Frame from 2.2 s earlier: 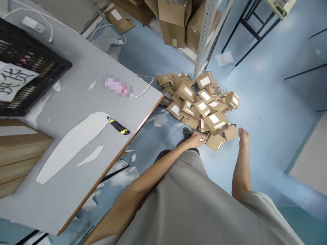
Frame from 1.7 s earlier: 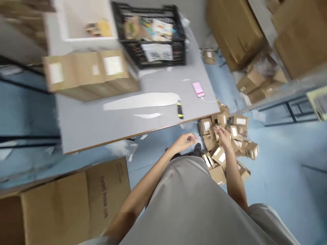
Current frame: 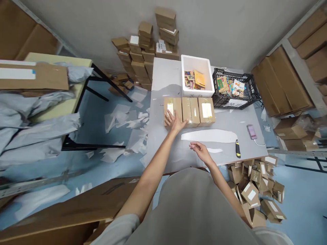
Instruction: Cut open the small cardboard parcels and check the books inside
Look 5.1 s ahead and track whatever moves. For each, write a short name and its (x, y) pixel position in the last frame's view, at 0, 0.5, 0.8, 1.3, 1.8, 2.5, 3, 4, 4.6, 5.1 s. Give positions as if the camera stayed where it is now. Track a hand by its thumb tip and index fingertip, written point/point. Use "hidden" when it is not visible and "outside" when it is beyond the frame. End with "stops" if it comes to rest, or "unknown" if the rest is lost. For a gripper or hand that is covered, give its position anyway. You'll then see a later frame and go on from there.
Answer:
small taped cardboard parcel: (173, 112) (168, 110) (162, 116) (186, 147) (207, 151) (205, 151) (203, 151) (202, 149) (203, 149) (201, 146)
left hand: (187, 121)/(174, 111) (179, 119)/(165, 112) (167, 125)/(150, 119) (186, 166)/(179, 147) (197, 163)/(204, 147) (201, 166)/(203, 152) (197, 164)/(184, 153) (192, 160)/(190, 159) (188, 155)/(186, 152) (188, 155)/(187, 153)
right hand: (190, 146)/(189, 145) (193, 153)/(192, 151) (193, 152)/(191, 150) (212, 144)/(208, 142) (221, 154)/(219, 152) (217, 156)/(214, 150) (220, 160)/(218, 151) (220, 155)/(217, 153) (225, 150)/(219, 144) (221, 151)/(215, 145)

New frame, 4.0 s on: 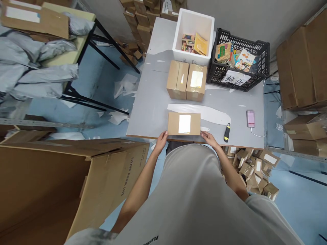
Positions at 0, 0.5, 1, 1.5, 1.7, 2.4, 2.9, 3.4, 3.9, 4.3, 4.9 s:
small taped cardboard parcel: (184, 124) (182, 122) (182, 121) (183, 122) (181, 121) (177, 127) (171, 120) (168, 119) (177, 117) (182, 117) (168, 119)
left hand: (167, 130)/(169, 130) (157, 121)/(162, 120) (162, 123)/(165, 123) (162, 125)/(168, 125) (158, 124)/(166, 125) (156, 127)/(163, 134) (144, 115)/(155, 120) (149, 119)/(154, 119) (177, 130)/(177, 119) (187, 133)/(189, 119) (151, 120)/(151, 119)
right hand: (199, 133)/(199, 132) (202, 125)/(200, 121) (199, 128)/(198, 122) unknown

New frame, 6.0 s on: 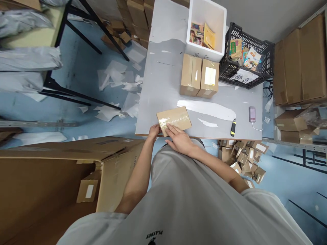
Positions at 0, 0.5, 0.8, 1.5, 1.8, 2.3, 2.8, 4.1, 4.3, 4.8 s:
small taped cardboard parcel: (174, 120) (192, 117) (195, 117) (195, 117) (183, 120) (192, 121) (197, 119) (185, 123) stops
taped cardboard parcel: (191, 75) (191, 75) (191, 75) (191, 75) (191, 75) (191, 75) (191, 75) (184, 78) (171, 75) (170, 73)
taped cardboard parcel with white label: (209, 78) (209, 78) (209, 78) (209, 78) (209, 78) (209, 78) (209, 78) (203, 81) (191, 78) (192, 78)
left hand: (163, 125)/(163, 125) (176, 120)/(177, 118) (189, 126)/(192, 119) (181, 121)/(181, 116) (169, 121)/(169, 117) (173, 117)/(172, 114) (181, 121)/(180, 118) (176, 89)/(175, 87) (164, 87)/(163, 86) (163, 105)/(160, 103)
right hand: (164, 141)/(161, 130) (204, 118)/(207, 115) (208, 119)/(210, 116) (203, 119)/(203, 115) (190, 122)/(192, 119) (208, 120)/(210, 119) (211, 122)/(209, 118) (205, 92)/(206, 90) (196, 91)/(195, 88) (218, 109)/(223, 108)

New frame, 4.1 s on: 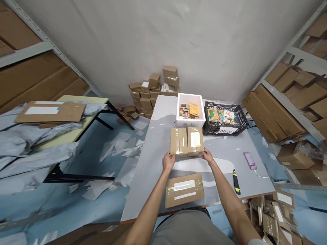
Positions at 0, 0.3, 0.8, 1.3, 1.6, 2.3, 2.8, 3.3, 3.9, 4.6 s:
small taped cardboard parcel: (184, 190) (184, 190) (184, 190) (186, 189) (187, 188) (196, 185) (194, 189) stops
taped cardboard parcel: (179, 142) (168, 143) (168, 153) stops
taped cardboard parcel with white label: (195, 141) (185, 141) stops
black and yellow utility knife: (236, 182) (236, 182) (236, 182) (238, 176) (229, 175) (213, 175) (186, 194) (183, 196) (182, 200) (178, 203)
left hand: (173, 154)/(172, 151) (162, 155)/(161, 154) (161, 173)/(158, 170) unknown
right hand: (199, 149)/(200, 146) (191, 151)/(190, 147) (216, 162)/(221, 159) (236, 179)/(240, 176) (228, 175)/(229, 172) (214, 170)/(216, 172) (193, 192)/(193, 188) (190, 194)/(190, 188) (192, 195)/(190, 190) (189, 196)/(188, 191)

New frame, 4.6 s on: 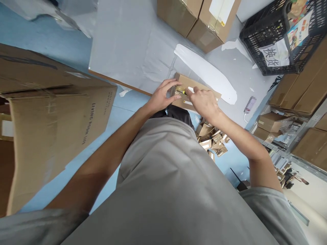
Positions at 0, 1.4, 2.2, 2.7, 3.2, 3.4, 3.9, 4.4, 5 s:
small taped cardboard parcel: (195, 95) (195, 97) (194, 98) (184, 97) (193, 92) (196, 91) (200, 90) stops
black and yellow utility knife: (185, 92) (224, 107) (211, 105) (213, 101) (225, 90) (223, 89) (226, 95) (197, 89) (190, 91)
left hand: (182, 96)/(182, 84) (185, 96)/(180, 85) (184, 81)/(179, 83) (161, 69)/(159, 77) (179, 83)/(176, 84) (180, 76)/(178, 77) (195, 74)/(189, 70) (196, 74)/(188, 71) (192, 73)/(188, 72)
right hand: (191, 96)/(188, 91) (223, 109)/(219, 108) (210, 107)/(204, 103) (210, 101)/(205, 100) (219, 90)/(216, 82) (217, 91)/(218, 82) (219, 97)/(218, 89) (192, 93)/(190, 86) (189, 99)/(188, 94)

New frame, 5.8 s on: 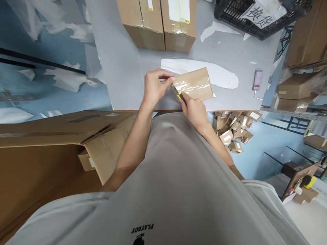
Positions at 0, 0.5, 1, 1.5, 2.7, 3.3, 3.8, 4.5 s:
black and yellow utility knife: (180, 95) (181, 101) (191, 109) (215, 96) (212, 92) (212, 94) (211, 97) (212, 107)
left hand: (177, 78)/(174, 78) (175, 80)/(173, 80) (175, 80)/(174, 80) (196, 72)/(192, 71) (215, 77)/(209, 83) (214, 76)/(209, 84) (215, 79)/(211, 82) (209, 82)/(209, 82)
right hand: (180, 99)/(180, 94) (186, 105)/(184, 104) (194, 113)/(193, 112) (211, 97)/(211, 100) (212, 95)/(211, 93) (213, 97)/(211, 100) (213, 100)/(212, 102) (211, 109)/(211, 112)

